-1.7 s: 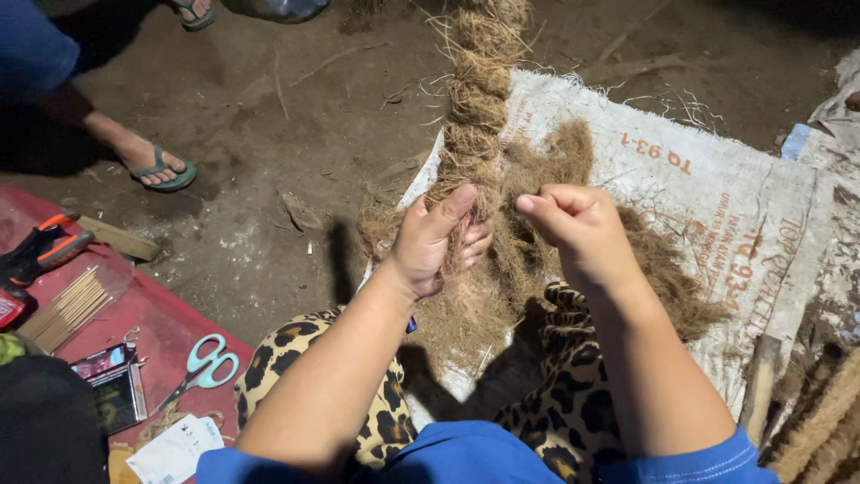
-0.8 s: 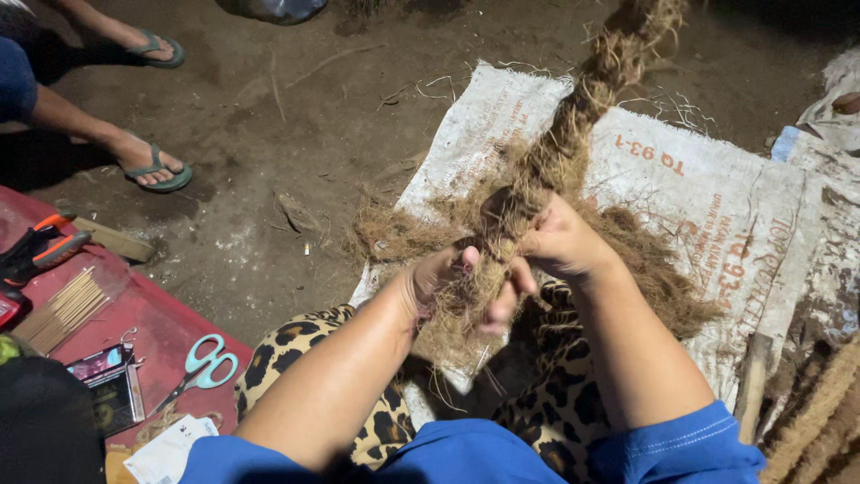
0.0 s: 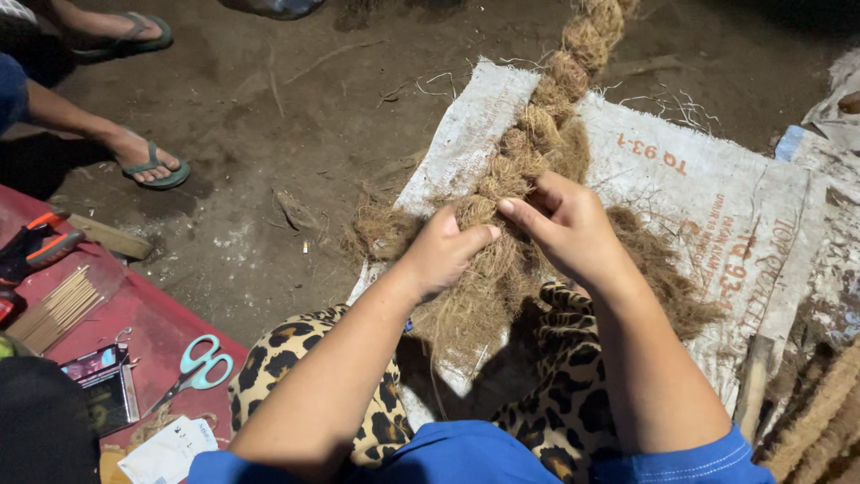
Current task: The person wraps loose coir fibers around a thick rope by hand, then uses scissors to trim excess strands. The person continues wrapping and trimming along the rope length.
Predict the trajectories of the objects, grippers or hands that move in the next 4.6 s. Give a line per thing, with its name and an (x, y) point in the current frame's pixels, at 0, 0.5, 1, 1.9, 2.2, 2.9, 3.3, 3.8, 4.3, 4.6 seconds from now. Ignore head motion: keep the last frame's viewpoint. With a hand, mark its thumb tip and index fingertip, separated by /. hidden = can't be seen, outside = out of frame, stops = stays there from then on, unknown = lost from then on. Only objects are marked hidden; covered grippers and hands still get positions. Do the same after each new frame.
coir-wrapped thick rope: (537, 132) (495, 121) (479, 121) (642, 163) (644, 181) (541, 126) (505, 119) (486, 125) (554, 133) (579, 139)
left hand: (495, 229)/(502, 207) (472, 213)/(484, 203) (457, 219)/(486, 223) (466, 268)/(488, 291) (463, 269)/(482, 300) (512, 252)/(511, 235) (494, 225)/(491, 215) (488, 209)/(482, 191) (488, 268)/(505, 271) (475, 292)/(515, 283)
right hand: (501, 206)/(519, 215) (508, 216)/(541, 243) (509, 211)/(542, 238) (529, 258)/(506, 216) (572, 272)/(502, 230) (514, 218)/(548, 228) (519, 220)/(554, 239) (523, 208)/(557, 243) (520, 247)/(546, 234) (513, 268)/(486, 225)

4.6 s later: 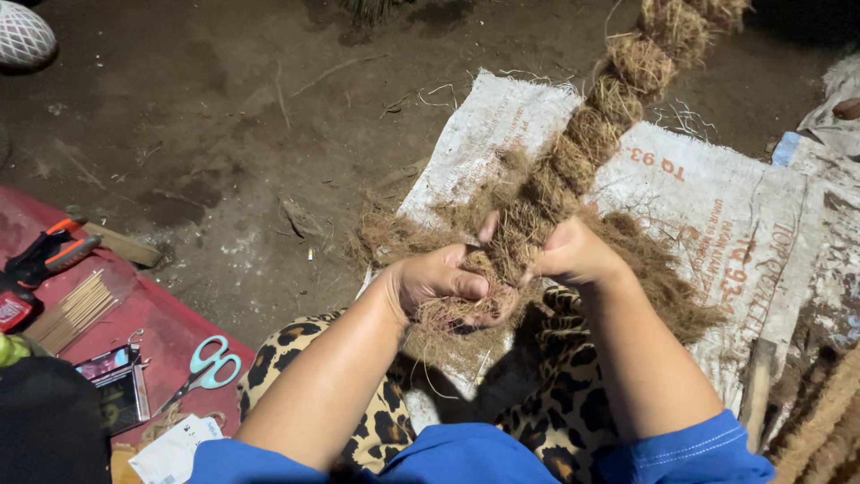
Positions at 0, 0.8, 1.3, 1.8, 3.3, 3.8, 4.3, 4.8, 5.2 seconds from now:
coir-wrapped thick rope: (580, 145) (567, 124) (509, 123) (481, 122) (597, 145) (542, 124) (496, 118) (484, 113) (517, 131)
left hand: (481, 291)/(520, 284) (506, 239)/(508, 224) (495, 217)/(496, 209) (482, 203)/(494, 195) (501, 255)/(549, 214) (509, 233)/(501, 227) (484, 212)/(480, 190) (473, 201)/(484, 181) (485, 230)/(502, 213)
right hand: (518, 269)/(491, 228) (520, 226)/(556, 234) (522, 218)/(542, 231) (523, 221)/(563, 251) (536, 247)/(519, 237) (515, 213)/(555, 213) (515, 230)/(545, 247) (525, 210)/(557, 240) (523, 224)/(537, 243)

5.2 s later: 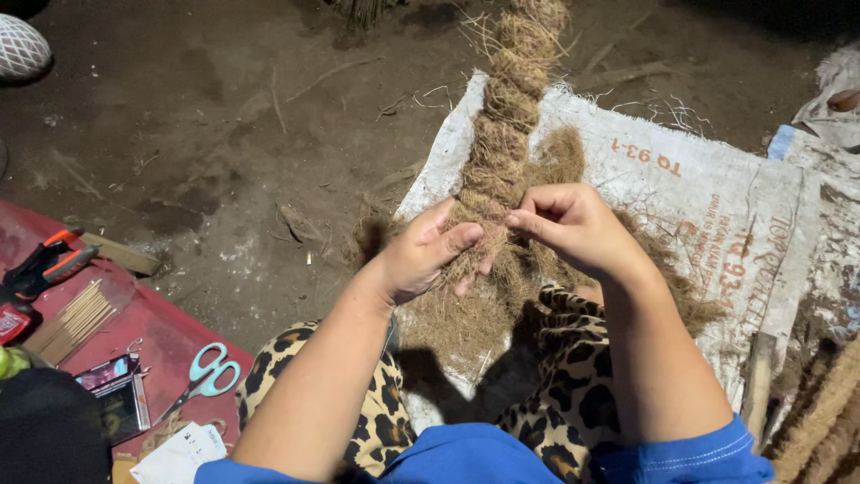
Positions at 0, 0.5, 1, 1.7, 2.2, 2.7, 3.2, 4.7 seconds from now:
coir-wrapped thick rope: (504, 128) (634, 148) (643, 156) (550, 135) (512, 131) (459, 124) (477, 124) (521, 139)
left hand: (475, 228)/(493, 210) (474, 276)/(503, 236) (488, 268)/(502, 288) (499, 257)/(483, 255) (477, 229)/(453, 228) (468, 208)/(475, 196) (474, 233)/(488, 234) (467, 241)/(487, 223)
right hand: (515, 221)/(530, 239) (517, 275)/(488, 233) (527, 269)/(504, 238) (504, 239)/(553, 240) (510, 243)/(528, 246) (519, 228)/(560, 256) (514, 214)/(553, 238) (514, 256)/(520, 247)

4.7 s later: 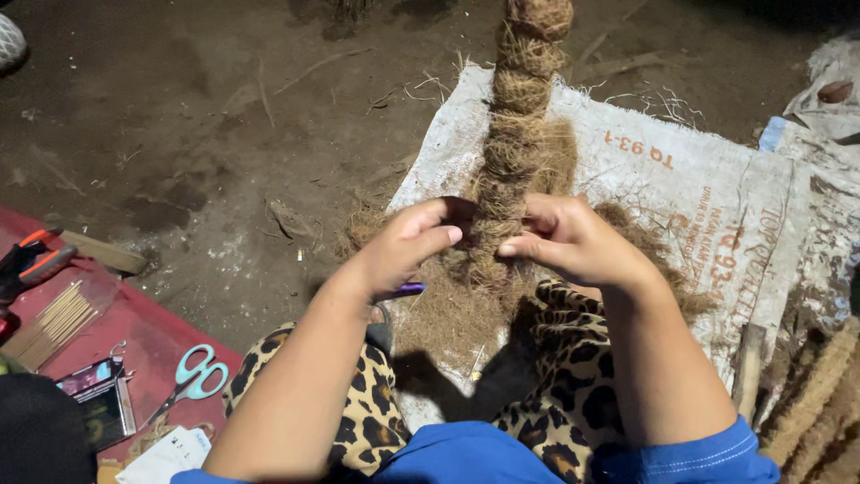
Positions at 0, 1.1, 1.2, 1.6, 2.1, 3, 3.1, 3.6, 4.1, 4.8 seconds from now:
coir-wrapped thick rope: (515, 132) (428, 127) (430, 127) (430, 131) (431, 140) (442, 134) (440, 134) (419, 136) (422, 139) (439, 137)
left hand: (460, 237)/(480, 217) (452, 206)/(444, 204) (447, 211)/(446, 201) (448, 222)/(461, 198) (453, 231)/(483, 193) (467, 233)/(468, 211) (465, 236)/(461, 213) (447, 226)/(445, 197) (446, 233)/(448, 203) (461, 248)/(463, 219)
right hand: (508, 252)/(514, 242) (510, 223)/(538, 243) (505, 219)/(537, 238) (499, 226)/(518, 239) (491, 249)/(478, 251) (477, 234)/(491, 222) (483, 234)/(489, 219) (523, 234)/(534, 245) (549, 204)/(551, 223) (534, 162)/(538, 186)

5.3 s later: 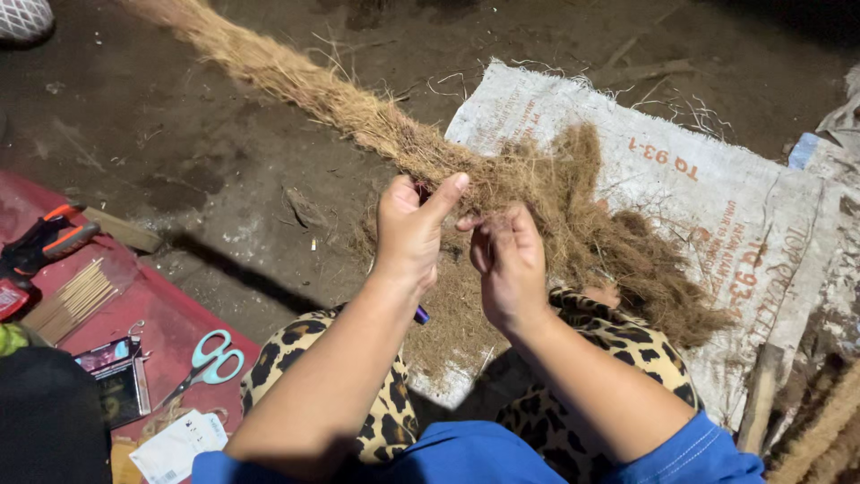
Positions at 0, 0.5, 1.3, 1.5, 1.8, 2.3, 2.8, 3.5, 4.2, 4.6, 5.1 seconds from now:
coir-wrapped thick rope: (343, 105) (352, 108) (452, 133) (456, 133) (457, 132) (374, 119) (363, 121) (396, 140) (430, 142) (419, 134) (419, 138)
left hand: (463, 173)/(418, 189) (463, 180)/(448, 174) (490, 227)/(487, 185) (489, 232)/(487, 198) (491, 228)/(487, 191) (473, 226)/(460, 152) (454, 227)/(473, 186) (445, 238)/(446, 238) (452, 239)/(467, 202) (467, 228)/(470, 191) (475, 238)/(470, 190)
right hand: (504, 213)/(495, 221) (502, 215)/(494, 216) (517, 195)/(512, 180) (515, 199)/(508, 185) (520, 203)/(511, 187) (497, 215)/(488, 196) (496, 216)/(487, 205) (504, 215)/(502, 213) (491, 222)/(492, 226) (504, 201)/(504, 207) (506, 205)/(511, 217)

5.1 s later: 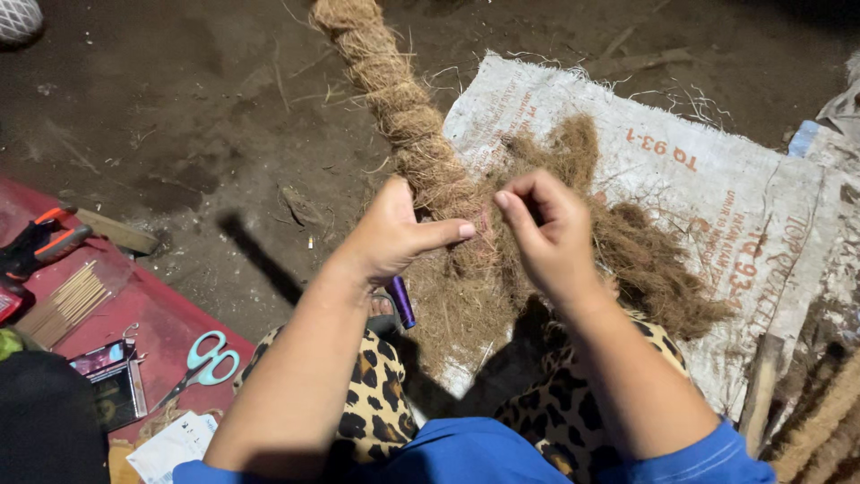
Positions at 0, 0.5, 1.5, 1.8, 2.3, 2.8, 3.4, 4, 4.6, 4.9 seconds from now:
coir-wrapped thick rope: (411, 132) (421, 143) (359, 154) (412, 106) (335, 123) (381, 118) (463, 105) (465, 126) (444, 130) (455, 138)
light blue scissors: (199, 370) (199, 370) (199, 370) (199, 370) (239, 390) (226, 349) (584, 277) (587, 250) (549, 272) (588, 247)
left hand: (469, 231)/(464, 183) (459, 258)/(469, 192) (397, 180)/(391, 152) (463, 153)/(431, 153) (434, 145)/(423, 152) (501, 149)/(504, 155) (519, 196)/(516, 153) (511, 243)/(521, 200) (495, 242)/(504, 195) (505, 255)/(514, 202)
right hand: (500, 197)/(506, 209) (543, 210)/(552, 209) (508, 171)/(512, 164) (375, 292)/(327, 268) (288, 357)/(254, 350) (259, 321)/(231, 312) (621, 298)/(555, 266) (618, 275)/(535, 245) (587, 294)/(507, 274) (615, 268)/(541, 241)

